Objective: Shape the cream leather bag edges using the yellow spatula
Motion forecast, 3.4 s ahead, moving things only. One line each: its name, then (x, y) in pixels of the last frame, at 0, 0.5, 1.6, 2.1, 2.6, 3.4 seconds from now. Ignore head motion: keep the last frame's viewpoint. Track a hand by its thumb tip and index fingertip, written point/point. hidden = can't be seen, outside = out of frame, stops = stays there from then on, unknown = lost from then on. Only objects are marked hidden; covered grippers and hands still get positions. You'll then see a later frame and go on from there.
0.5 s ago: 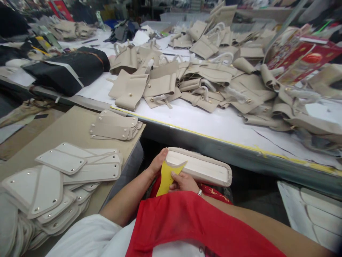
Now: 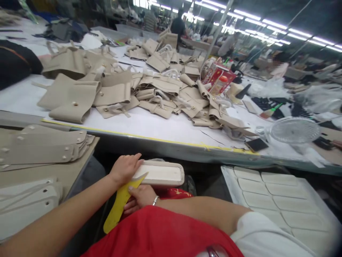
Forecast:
yellow spatula: hidden hidden (185, 151) (190, 156) (184, 158) (183, 140)
left hand: (143, 161)/(142, 156) (129, 147)/(133, 149) (125, 164)/(129, 159) (124, 166)/(129, 160) (123, 165)/(127, 160) (122, 161)/(128, 158)

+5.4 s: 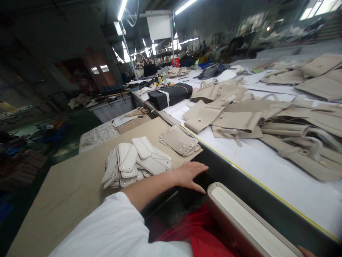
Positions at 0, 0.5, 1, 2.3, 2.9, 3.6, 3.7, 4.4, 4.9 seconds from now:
cream leather bag body: (248, 225) (248, 225) (248, 225) (248, 225) (248, 225) hidden hidden hidden (260, 251)
studded oval leather base panel: (142, 147) (155, 143) (174, 136) (244, 225) (242, 223) (248, 226) (248, 227) (246, 224) (258, 235)

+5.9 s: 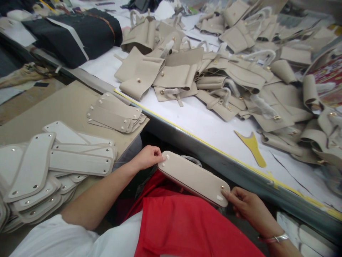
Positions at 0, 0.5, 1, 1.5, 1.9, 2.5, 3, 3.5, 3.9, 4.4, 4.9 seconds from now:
cream leather bag body: (190, 188) hidden hidden hidden (182, 183) (187, 188) (192, 188) (191, 189) (188, 191) (191, 190) (182, 186)
studded oval leather base panel: (193, 178) (196, 176) (194, 173) (195, 175) (187, 173) (190, 177) (194, 177) (193, 177) (191, 179) (194, 178) (183, 175)
left hand: (166, 158)/(160, 161) (165, 158)/(159, 160) (164, 158)/(159, 160) (164, 157)/(158, 160) (165, 160)/(162, 156) (178, 172)/(188, 164) (188, 191)/(190, 163) (188, 189)/(189, 163) (184, 190)/(192, 166) (182, 188)/(192, 172) (175, 164)/(179, 158)
right hand: (224, 191)/(235, 204) (159, 172)/(167, 151) (161, 168)/(168, 152) (160, 169)/(167, 152) (191, 191)/(199, 163) (193, 194)/(201, 171) (194, 193)/(202, 171) (194, 190)/(201, 168) (190, 192)/(199, 168) (200, 198)/(199, 178) (190, 175)/(192, 166)

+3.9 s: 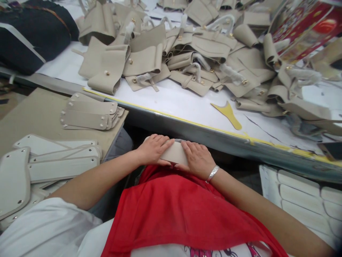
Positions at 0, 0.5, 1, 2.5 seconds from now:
studded oval leather base panel: (175, 153) (177, 152) (167, 152) (178, 154)
left hand: (170, 164)/(175, 142) (168, 163)/(175, 147) (157, 144)/(161, 138) (158, 151)/(158, 134)
right hand: (175, 165)/(181, 142) (185, 167)/(182, 150) (173, 150)/(175, 143) (199, 159)/(200, 150)

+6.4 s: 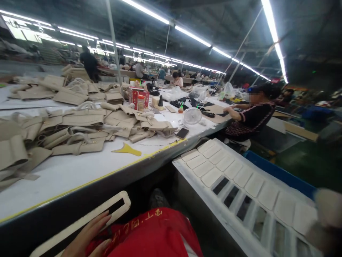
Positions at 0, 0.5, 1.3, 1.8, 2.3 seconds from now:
beige leather bag body with wrapped handle: (79, 146) (79, 146) (79, 146) (79, 146) (38, 164)
left hand: (99, 242)/(105, 218) (45, 253)/(45, 225) outside (66, 168)/(64, 163) (54, 168)/(52, 164)

